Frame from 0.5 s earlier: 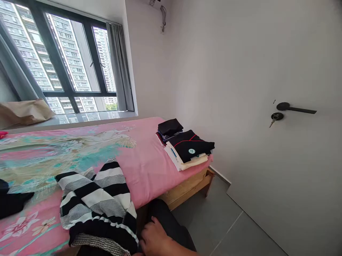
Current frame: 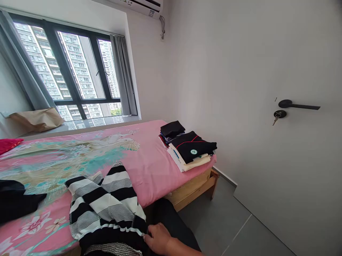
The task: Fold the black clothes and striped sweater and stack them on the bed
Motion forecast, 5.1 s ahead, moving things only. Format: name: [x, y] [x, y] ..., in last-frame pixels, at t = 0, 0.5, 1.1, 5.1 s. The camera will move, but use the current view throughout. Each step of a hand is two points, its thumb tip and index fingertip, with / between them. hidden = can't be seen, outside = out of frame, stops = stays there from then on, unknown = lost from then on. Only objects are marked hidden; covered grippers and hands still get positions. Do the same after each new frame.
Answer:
black and white striped knit garment: [107, 212] [110, 211] [112, 214] [153, 243]
right hand: [145, 236]/[147, 240] [156, 213]/[157, 221] [154, 218]/[155, 225] unknown

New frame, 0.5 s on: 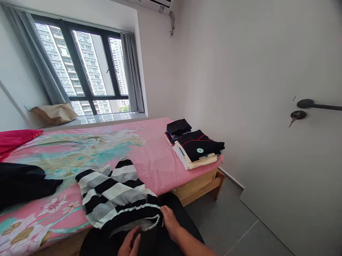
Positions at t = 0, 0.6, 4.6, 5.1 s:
black and white striped knit garment: [119, 199] [121, 202] [158, 233] [156, 250]
left hand: [140, 235]/[141, 227] [116, 238]/[113, 229] [142, 228]/[138, 247] [115, 228]/[119, 241]

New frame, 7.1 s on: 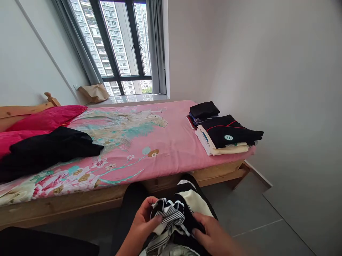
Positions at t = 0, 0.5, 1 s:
black and white striped knit garment: [176, 219] [167, 202] [162, 213]
right hand: [196, 230]/[188, 223] [157, 247]/[145, 231] [198, 213]/[184, 202]

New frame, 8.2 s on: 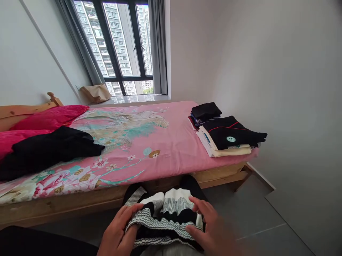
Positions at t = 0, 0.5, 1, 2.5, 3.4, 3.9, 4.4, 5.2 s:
black and white striped knit garment: [165, 213] [156, 216] [151, 218] [145, 216] [148, 200] [149, 193] [148, 217] [157, 235]
left hand: [135, 220]/[143, 206] [122, 230]/[128, 216] [123, 233]/[128, 218] unknown
right hand: [190, 226]/[188, 201] [186, 238]/[180, 216] [173, 230]/[172, 208] outside unknown

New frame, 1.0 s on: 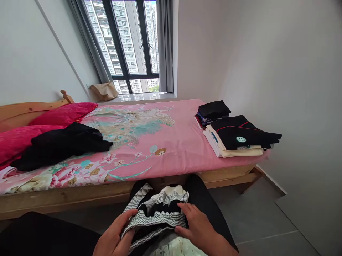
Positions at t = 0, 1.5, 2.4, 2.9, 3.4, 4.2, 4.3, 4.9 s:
black and white striped knit garment: [158, 213] [153, 211] [156, 196] [157, 189] [157, 212] [165, 231] [167, 233] [169, 233]
right hand: [180, 227]/[179, 205] outside unknown

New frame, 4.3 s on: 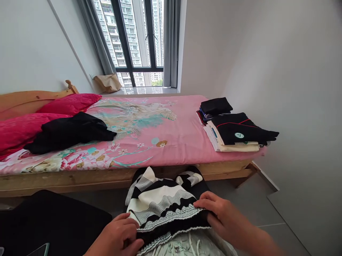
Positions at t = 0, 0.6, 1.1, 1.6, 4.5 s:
black and white striped knit garment: [165, 206] [166, 207] [166, 192] [168, 166] [170, 192]
left hand: [137, 238]/[128, 249] [125, 247]/[147, 224] [134, 196]/[150, 191] [132, 141]/[145, 139] [132, 191]/[138, 185]
right hand: [213, 214]/[194, 208] [222, 224]/[198, 215] [198, 178]/[189, 180] [206, 136]/[197, 134] [212, 184]/[207, 184]

